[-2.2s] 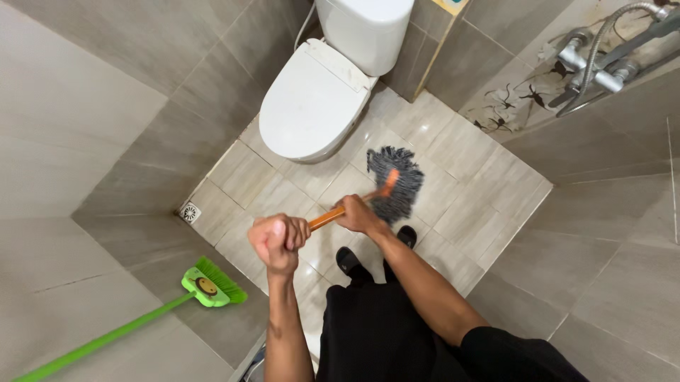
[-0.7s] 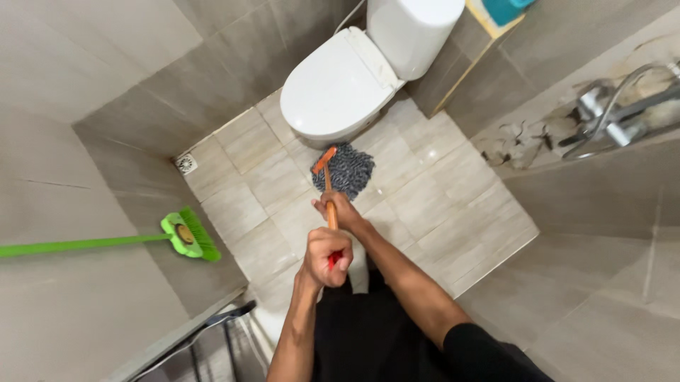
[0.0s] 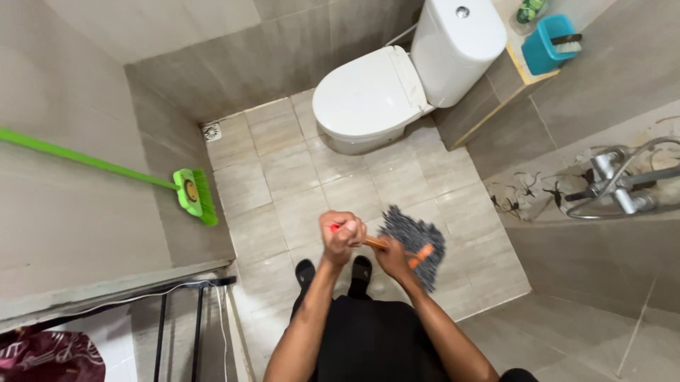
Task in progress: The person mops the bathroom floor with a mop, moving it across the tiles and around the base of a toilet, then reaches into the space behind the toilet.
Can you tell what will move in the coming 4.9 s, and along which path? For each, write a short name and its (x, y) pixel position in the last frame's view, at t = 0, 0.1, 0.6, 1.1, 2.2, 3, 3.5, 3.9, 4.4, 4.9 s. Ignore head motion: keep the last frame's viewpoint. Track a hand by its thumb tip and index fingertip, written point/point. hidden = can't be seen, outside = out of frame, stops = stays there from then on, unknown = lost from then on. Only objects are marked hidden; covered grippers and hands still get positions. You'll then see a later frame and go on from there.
orange-handled mop with grey string head: (393, 249) (400, 257) (338, 270) (200, 257) (329, 232) (142, 294) (189, 285) (286, 248) (207, 267) (140, 278)
left hand: (352, 221)/(346, 240) (350, 225)/(346, 242) (243, 258)/(237, 277) (182, 326)/(157, 341) (262, 247)/(262, 258) (94, 334)/(99, 355) (60, 348)/(81, 368) (192, 277)/(197, 291) (104, 332)/(114, 346) (64, 339)/(85, 353)
right hand: (374, 243)/(377, 247) (381, 249)/(386, 253) (316, 262)/(314, 260) (217, 252)/(226, 254) (324, 236)/(324, 235) (175, 293)/(179, 296) (210, 290)/(205, 286) (281, 249)/(287, 250) (218, 270)/(230, 273) (159, 284)/(176, 285)

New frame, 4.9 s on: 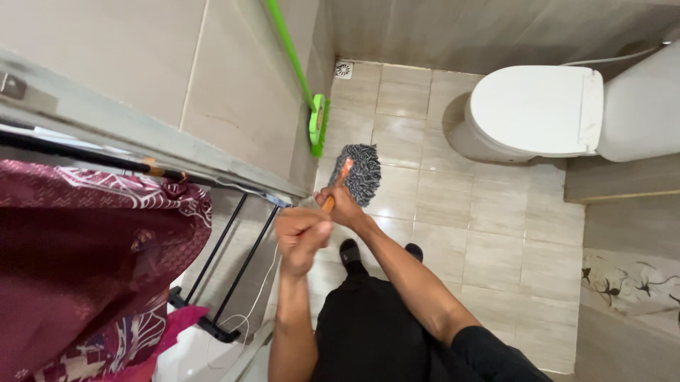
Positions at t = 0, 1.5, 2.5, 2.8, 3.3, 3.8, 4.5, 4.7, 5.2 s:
orange-handled mop with grey string head: (338, 189) (474, 230) (485, 237) (505, 262) (404, 194) (337, 146) (439, 206) (472, 238) (518, 301)
left hand: (326, 222)/(321, 241) (474, 231)/(460, 254) (469, 191)/(458, 213) (478, 211)/(462, 226) (375, 165)/(358, 188) (346, 172)/(330, 190) (410, 176)/(385, 195) (464, 193)/(434, 207) (522, 245)/(504, 251)
right hand: (316, 196)/(329, 206) (412, 222)/(414, 231) (454, 231)/(455, 232) (468, 243)/(472, 244) (378, 185)/(383, 187) (318, 154)/(328, 160) (401, 201)/(399, 198) (434, 226)/(432, 225) (481, 267)/(479, 271)

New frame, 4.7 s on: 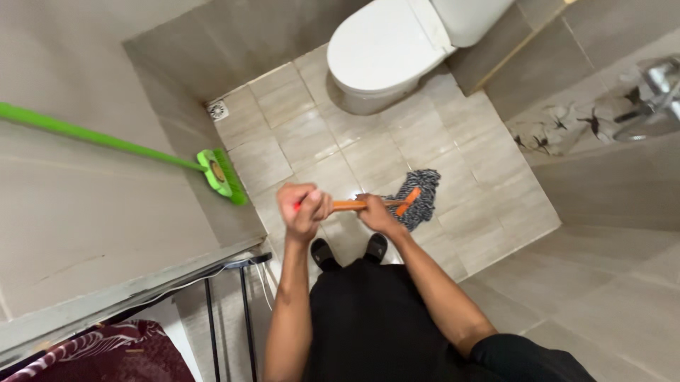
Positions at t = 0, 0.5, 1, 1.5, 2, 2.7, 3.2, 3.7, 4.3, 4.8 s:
orange-handled mop with grey string head: (377, 204) (455, 222) (404, 205) (319, 159) (376, 186) (443, 211) (442, 213) (413, 181) (457, 212) (534, 248)
left hand: (315, 191)/(307, 215) (415, 183)/(406, 198) (368, 203)/(343, 212) (342, 192)/(317, 206) (341, 155)/(321, 177) (391, 142)/(408, 150) (438, 200)/(440, 203) (423, 199)/(421, 198) (450, 230)/(445, 227) (517, 274)/(508, 267)
right hand: (356, 207)/(355, 206) (418, 210)/(420, 214) (371, 202)/(373, 204) (308, 171)/(314, 182) (354, 184)/(355, 186) (411, 185)/(409, 186) (439, 180)/(437, 211) (488, 190)/(482, 217) (559, 244)/(538, 279) (599, 285)/(581, 315)

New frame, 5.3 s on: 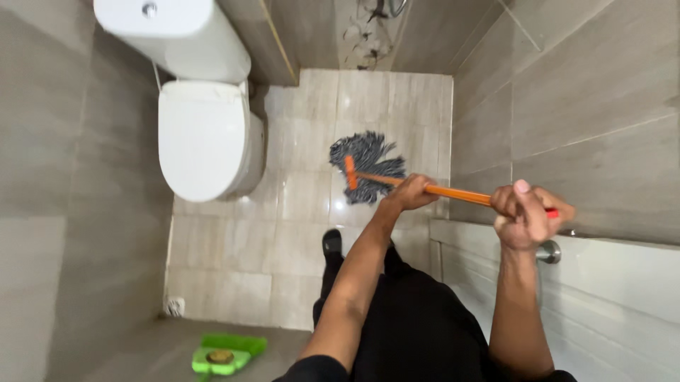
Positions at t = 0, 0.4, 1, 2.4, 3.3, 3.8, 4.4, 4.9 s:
orange-handled mop with grey string head: (409, 186) (331, 196) (368, 207) (429, 202) (449, 197) (506, 204) (442, 197) (358, 200)
left hand: (435, 196)/(434, 194) (351, 207)/(351, 201) (379, 217)/(379, 212) (435, 212)/(442, 208) (443, 208)/(452, 204) (519, 226)/(507, 225) (454, 209)/(448, 207) (371, 200)/(369, 200)
right hand: (524, 188)/(528, 221) (403, 196)/(407, 220) (450, 220)/(447, 251) (547, 240)/(547, 259) (555, 237)/(545, 251) (572, 233)/(561, 252) (575, 217)/(579, 243) (454, 202)/(453, 222)

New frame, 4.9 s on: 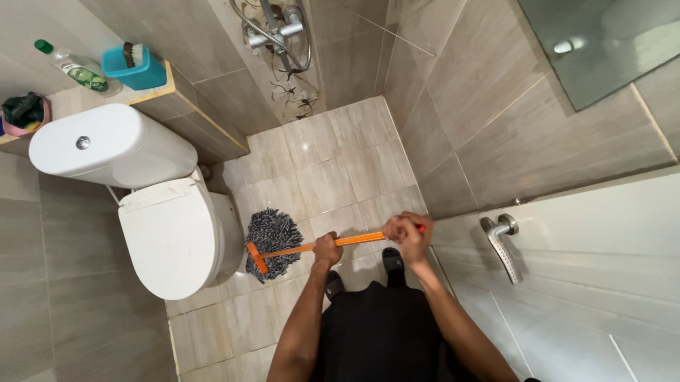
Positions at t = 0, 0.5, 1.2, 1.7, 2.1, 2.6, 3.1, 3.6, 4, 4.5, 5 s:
orange-handled mop with grey string head: (324, 244) (396, 216) (410, 213) (349, 231) (300, 248) (364, 208) (437, 183) (389, 166) (316, 158) (288, 170) (367, 100)
left hand: (342, 237)/(340, 238) (417, 217)/(413, 218) (430, 217)/(431, 213) (369, 230)/(369, 223) (320, 240)/(313, 242) (380, 204)/(377, 210) (456, 185)/(448, 193) (412, 175)/(414, 176) (351, 162)/(340, 176) (311, 178)/(312, 180) (396, 121)/(393, 127)
right hand: (399, 219)/(406, 237) (457, 222)/(468, 247) (494, 199)/(509, 228) (434, 203)/(442, 214) (358, 229)/(367, 238) (418, 181)/(428, 212) (477, 172)/(486, 202) (427, 146)/(437, 174) (362, 125)/(375, 148) (342, 134)/(352, 149) (412, 35)/(429, 55)

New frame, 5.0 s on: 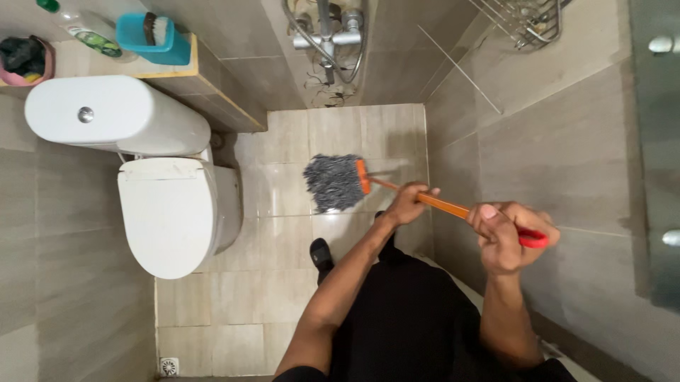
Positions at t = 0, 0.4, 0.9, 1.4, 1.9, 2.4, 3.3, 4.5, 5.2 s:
orange-handled mop with grey string head: (410, 194) (456, 177) (390, 158) (297, 164) (373, 137) (468, 113) (394, 128) (472, 110) (393, 124)
left hand: (433, 197)/(428, 201) (480, 188)/(468, 192) (420, 168)/(409, 177) (324, 172)/(317, 174) (395, 146)/(387, 153) (482, 132)/(475, 132) (406, 149)/(410, 144) (482, 130)/(467, 133) (416, 142)/(415, 140)
right hand: (495, 206)/(507, 241) (518, 185)/(513, 210) (466, 164)/(476, 194) (363, 175)/(366, 191) (437, 149)/(440, 168) (502, 127)/(505, 149) (498, 137)/(508, 156) (508, 98)/(509, 112) (500, 112)/(512, 129)

